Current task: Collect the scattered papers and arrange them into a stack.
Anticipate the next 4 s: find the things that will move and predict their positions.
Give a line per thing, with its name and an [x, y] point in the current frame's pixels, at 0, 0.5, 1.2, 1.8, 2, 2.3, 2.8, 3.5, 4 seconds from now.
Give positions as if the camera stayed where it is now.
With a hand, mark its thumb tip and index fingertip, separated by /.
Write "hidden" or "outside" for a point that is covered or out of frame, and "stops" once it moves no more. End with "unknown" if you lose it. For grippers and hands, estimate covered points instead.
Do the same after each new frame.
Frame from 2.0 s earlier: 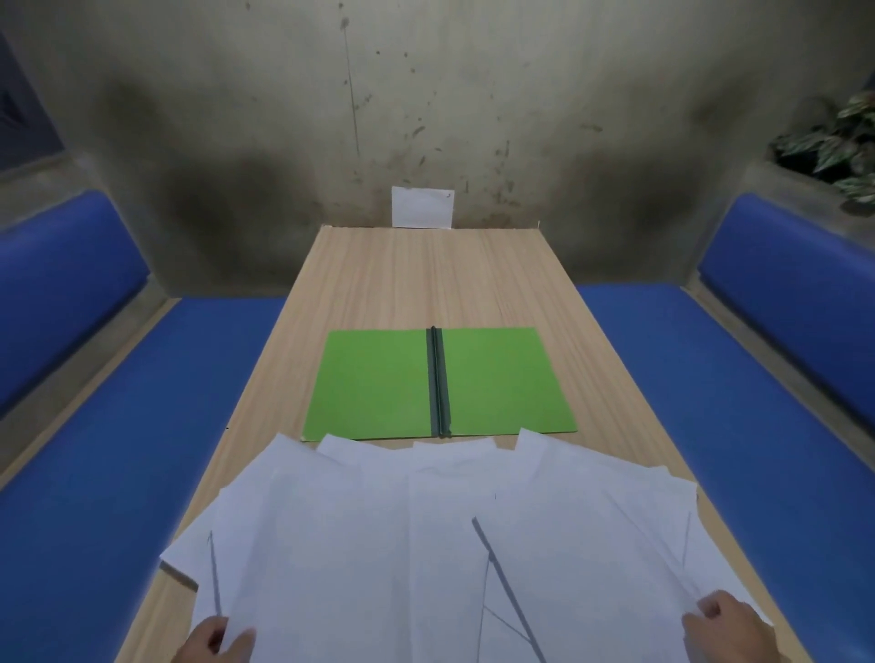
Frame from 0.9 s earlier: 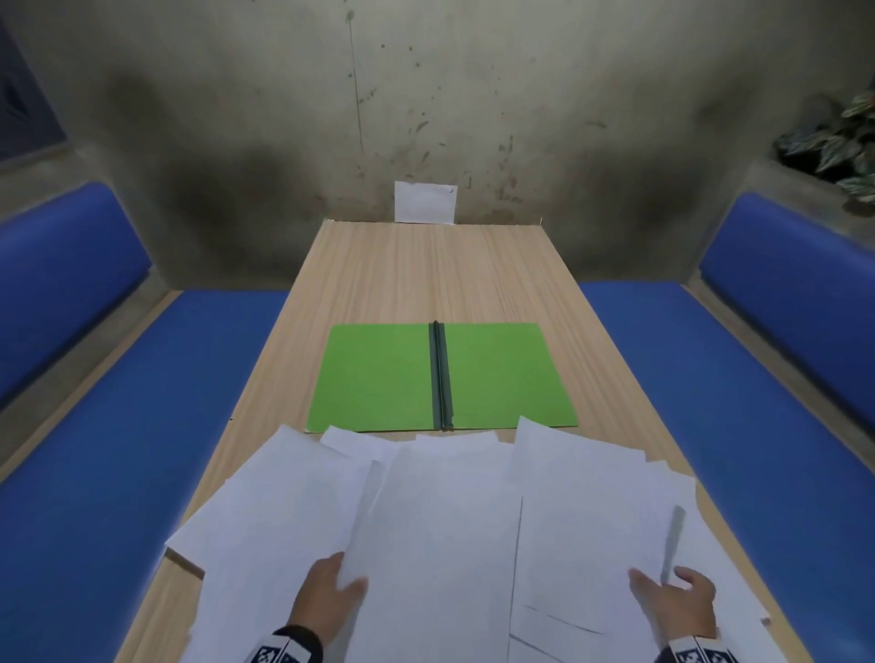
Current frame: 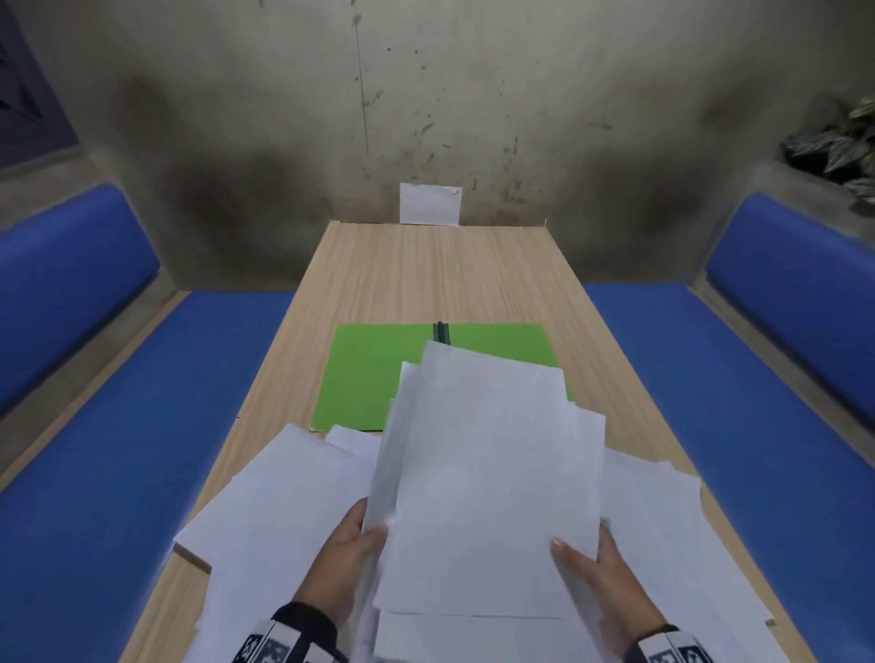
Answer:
stack of white papers: [485, 499] [465, 488] [565, 536] [562, 568] [515, 579] [499, 573] [621, 566] [626, 560] [678, 514]
bunch of white paper sheets: [294, 554] [294, 554] [294, 554] [295, 548] [322, 536] [366, 521] [405, 516] [433, 494] [365, 462]
left hand: [391, 526]/[400, 504] [408, 527]/[392, 490] [307, 562]/[304, 546] [227, 540]/[239, 541] [269, 514]/[281, 504] [308, 503]/[326, 488] [390, 475]/[389, 475] [396, 462]/[403, 439] [308, 440]/[308, 426]
right hand: [539, 533]/[552, 512] [514, 532]/[518, 496] [621, 536]/[624, 526] [631, 589]/[625, 568] [582, 577]/[571, 544] [566, 593]/[558, 559] [695, 600]/[700, 598] [703, 597]/[690, 574] [728, 524]/[727, 522]

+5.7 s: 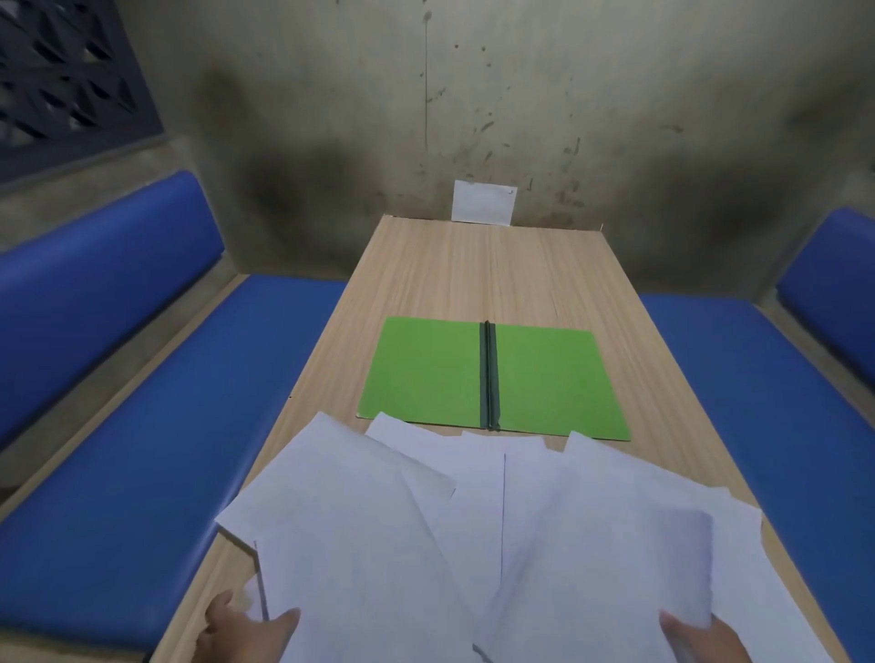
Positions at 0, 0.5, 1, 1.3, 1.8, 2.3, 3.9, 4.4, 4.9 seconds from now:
stack of white papers: hidden hidden hidden [586, 582] [584, 589] [619, 585] [498, 520] [388, 507] [384, 555]
bunch of white paper sheets: hidden hidden hidden [339, 500] [369, 483] [413, 548] hidden hidden hidden
bunch of white paper sheets: hidden hidden hidden hidden hidden hidden [704, 623] [685, 623] [673, 623]

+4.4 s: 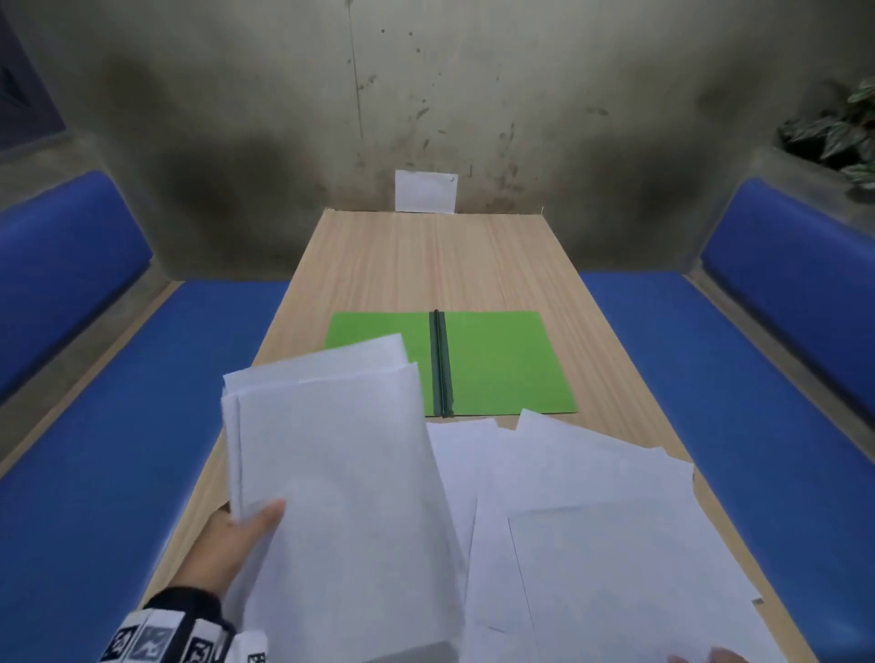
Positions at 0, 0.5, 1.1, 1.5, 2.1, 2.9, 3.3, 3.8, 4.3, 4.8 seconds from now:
stack of white papers: [342, 506] [345, 554] [343, 559] [334, 544] [343, 549] [349, 542] [348, 545] [347, 545] [300, 468] [431, 480]
bunch of white paper sheets: [627, 574] [619, 576] [559, 558] [580, 551] [569, 544] [554, 538] [523, 545] [520, 545] [586, 495] hidden
left hand: [286, 503]/[288, 510] [283, 563]/[269, 562] [281, 570]/[272, 573] [275, 535]/[276, 539] [283, 563]/[281, 544] [272, 556]/[278, 533] [272, 556]/[281, 533] [272, 552]/[283, 531] [238, 443]/[236, 443] [359, 472]/[361, 448]

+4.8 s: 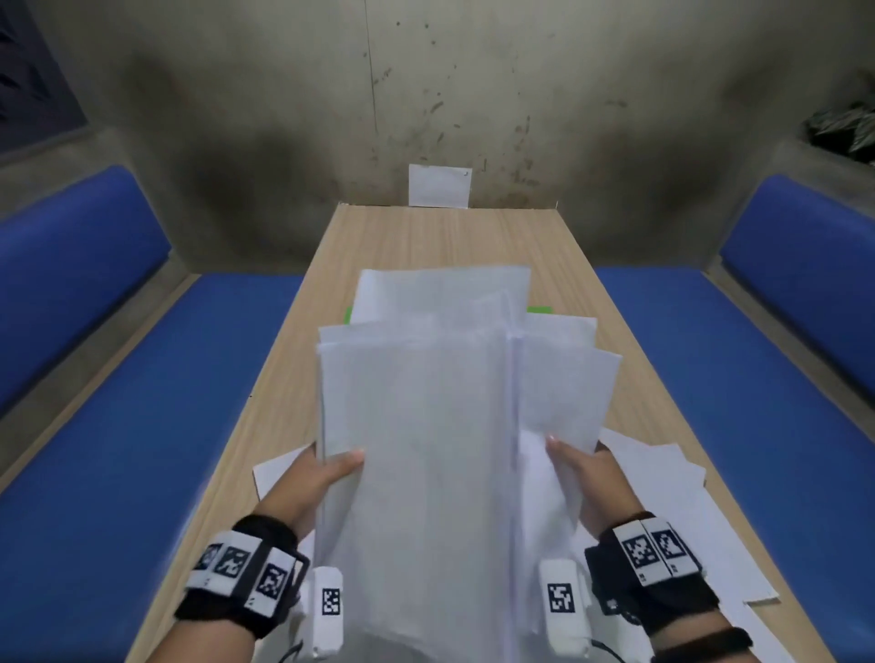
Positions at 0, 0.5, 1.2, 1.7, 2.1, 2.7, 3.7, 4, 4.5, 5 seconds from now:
stack of white papers: [444, 472] [460, 456] [452, 445] [445, 448] [445, 456] [440, 458] [440, 451] [449, 468] [579, 473] [594, 542]
left hand: [375, 460]/[376, 438] [385, 445]/[390, 432] [391, 440]/[359, 375] [399, 454]/[377, 418] [397, 459]/[380, 417] [352, 429]/[366, 401] [393, 454]/[383, 445] [406, 509]/[397, 491] [401, 596]/[450, 543] [387, 495]/[390, 477]
right hand: [545, 440]/[539, 430] [509, 429]/[511, 420] [537, 393]/[545, 379] [560, 361]/[554, 362] [550, 364]/[552, 367] [522, 422]/[547, 343] [487, 460]/[495, 449] [487, 489]/[495, 489] [635, 487]/[633, 485] [662, 554]/[667, 551]

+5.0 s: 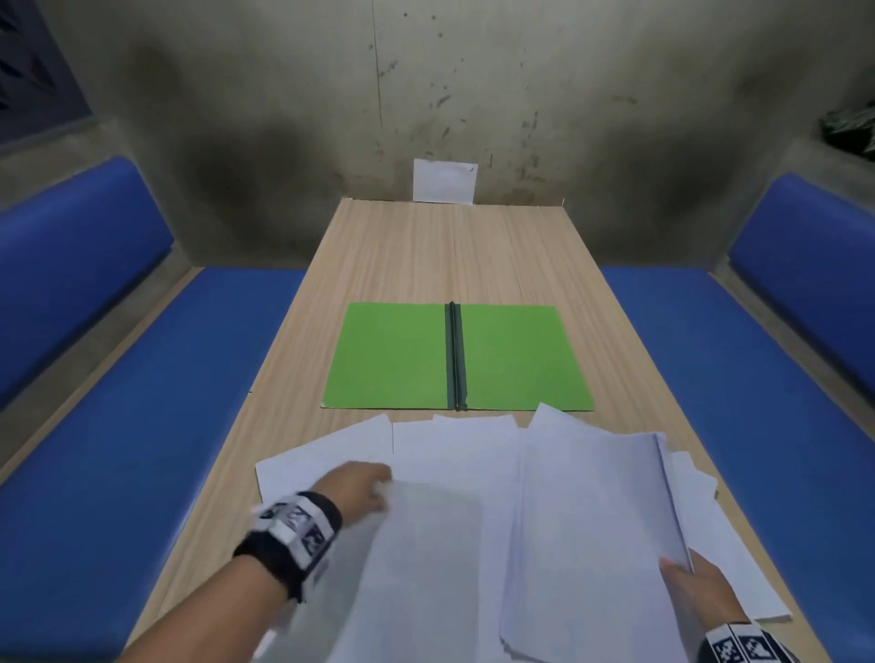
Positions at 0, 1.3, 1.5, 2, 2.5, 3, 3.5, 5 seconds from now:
stack of white papers: [595, 547] [572, 500] [570, 500] [604, 488] [700, 411] [516, 450] [467, 437] [458, 481]
bunch of white paper sheets: [417, 567] [389, 511] [381, 514] [393, 518] [396, 524] [387, 428] hidden hidden
left hand: [385, 496]/[388, 477] [344, 505]/[339, 485] [322, 505]/[325, 475] [337, 500]/[341, 486] [341, 505]/[346, 490] [393, 435]/[408, 430] [404, 470]/[389, 449] [407, 503]/[401, 503]
right hand: [664, 561]/[669, 558] [630, 463]/[639, 444] [632, 474]/[624, 464] [674, 453]/[657, 453] [777, 418]/[774, 414] [573, 476]/[559, 460] [538, 461]/[537, 420] [500, 502]/[505, 490]

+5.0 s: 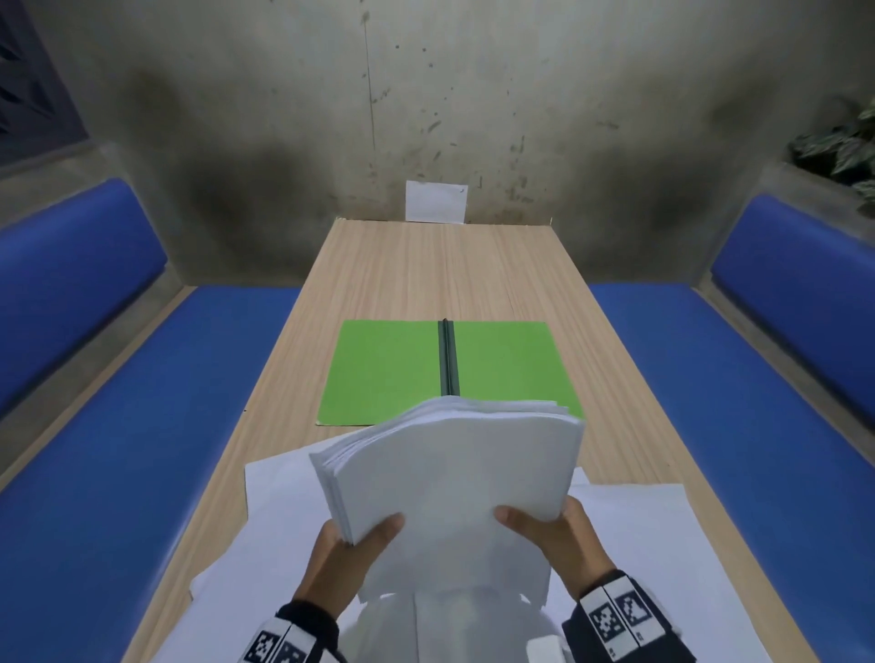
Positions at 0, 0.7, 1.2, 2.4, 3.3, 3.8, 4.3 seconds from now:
stack of white papers: [454, 495] [295, 547] [309, 565] [371, 515] hidden hidden hidden
bunch of white paper sheets: [643, 567] [643, 567] [563, 556] [577, 549] hidden hidden hidden
left hand: [405, 518]/[398, 518] [240, 556]/[220, 554] [249, 574]/[242, 570] [328, 503]/[326, 483] unknown
right hand: [496, 515]/[501, 503] [543, 571]/[577, 559] [643, 549]/[629, 549] [610, 501]/[608, 496] unknown

